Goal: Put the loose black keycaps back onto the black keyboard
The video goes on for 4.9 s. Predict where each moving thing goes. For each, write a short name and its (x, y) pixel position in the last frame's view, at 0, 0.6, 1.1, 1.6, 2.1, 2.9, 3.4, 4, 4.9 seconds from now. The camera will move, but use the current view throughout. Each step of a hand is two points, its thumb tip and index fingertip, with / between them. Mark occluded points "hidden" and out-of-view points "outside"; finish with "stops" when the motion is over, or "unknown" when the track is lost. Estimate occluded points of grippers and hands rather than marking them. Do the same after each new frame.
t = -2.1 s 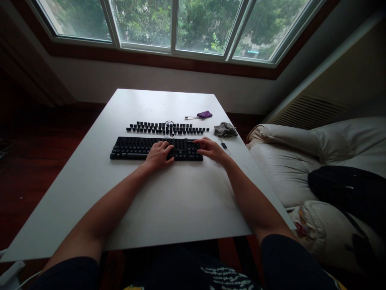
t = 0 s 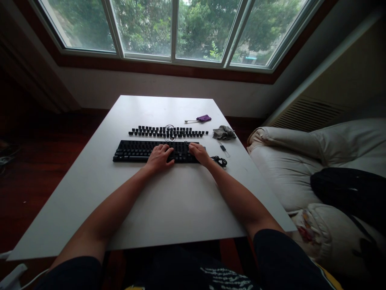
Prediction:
left hand: (173, 160)/(175, 150) (174, 160)/(176, 150) (190, 167)/(196, 156) (193, 165)/(198, 154) (190, 164)/(195, 154) stops
right hand: (188, 146)/(193, 153) (206, 151)/(204, 146) (206, 149)/(204, 144) (204, 150)/(202, 145) (202, 153)/(198, 149) (199, 147)/(202, 149) stops

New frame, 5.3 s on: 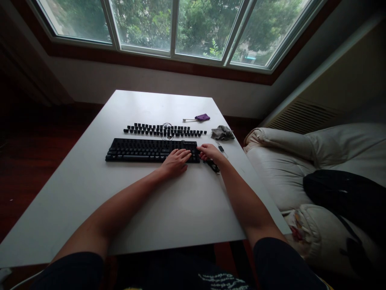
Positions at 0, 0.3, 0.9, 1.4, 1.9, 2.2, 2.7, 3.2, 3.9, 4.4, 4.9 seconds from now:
right hand: (196, 148)/(200, 151) (197, 149)/(200, 151) (200, 149)/(202, 150) (202, 149)/(200, 147) (202, 151)/(201, 146) (201, 151)/(199, 145) (201, 153)/(199, 145) (199, 148)/(204, 147) (198, 150)/(198, 148) (199, 150)/(198, 146) (201, 149)/(198, 144)

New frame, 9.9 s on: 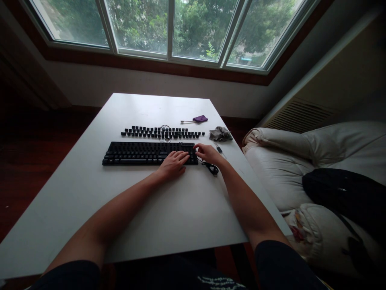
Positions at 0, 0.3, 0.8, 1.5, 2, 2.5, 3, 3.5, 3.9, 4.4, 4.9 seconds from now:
right hand: (197, 153)/(194, 150) (196, 153)/(195, 150) (196, 152)/(195, 150) (194, 150)/(195, 149) (193, 150)/(198, 151) (194, 151)/(195, 149) (196, 154)/(193, 150) (197, 151)/(194, 150) (196, 151)/(194, 149) (204, 137)/(203, 135) (203, 135)/(203, 131)

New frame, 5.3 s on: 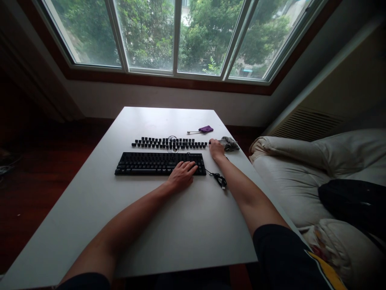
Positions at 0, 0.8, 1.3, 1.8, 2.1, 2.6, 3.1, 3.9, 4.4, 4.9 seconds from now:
black keycap: (210, 143) (201, 156) (201, 155) (201, 154) (202, 154) (200, 154) (200, 154) (200, 156) hidden hidden
right hand: (210, 145)/(209, 143) (204, 159)/(200, 157) (202, 159)/(199, 157) (204, 158)/(202, 157) (203, 157)/(202, 156) (202, 158)/(201, 157) (202, 158)/(201, 157) (202, 158)/(201, 159) (199, 164)/(200, 157) (201, 161)/(199, 157)

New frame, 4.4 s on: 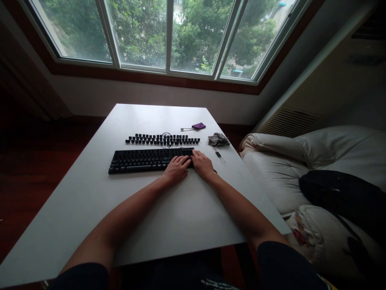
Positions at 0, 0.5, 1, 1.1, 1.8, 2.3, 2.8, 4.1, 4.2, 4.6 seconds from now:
black keycap: hidden hidden (198, 141) (199, 141) (194, 149) (200, 150) (199, 144) (193, 151) stops
right hand: (193, 157)/(193, 151) (195, 155)/(193, 150) (200, 144)/(198, 140) (199, 144)/(198, 141) (194, 152)/(193, 150) (201, 151)/(201, 150) (201, 146)/(201, 144) (193, 151)/(196, 154) stops

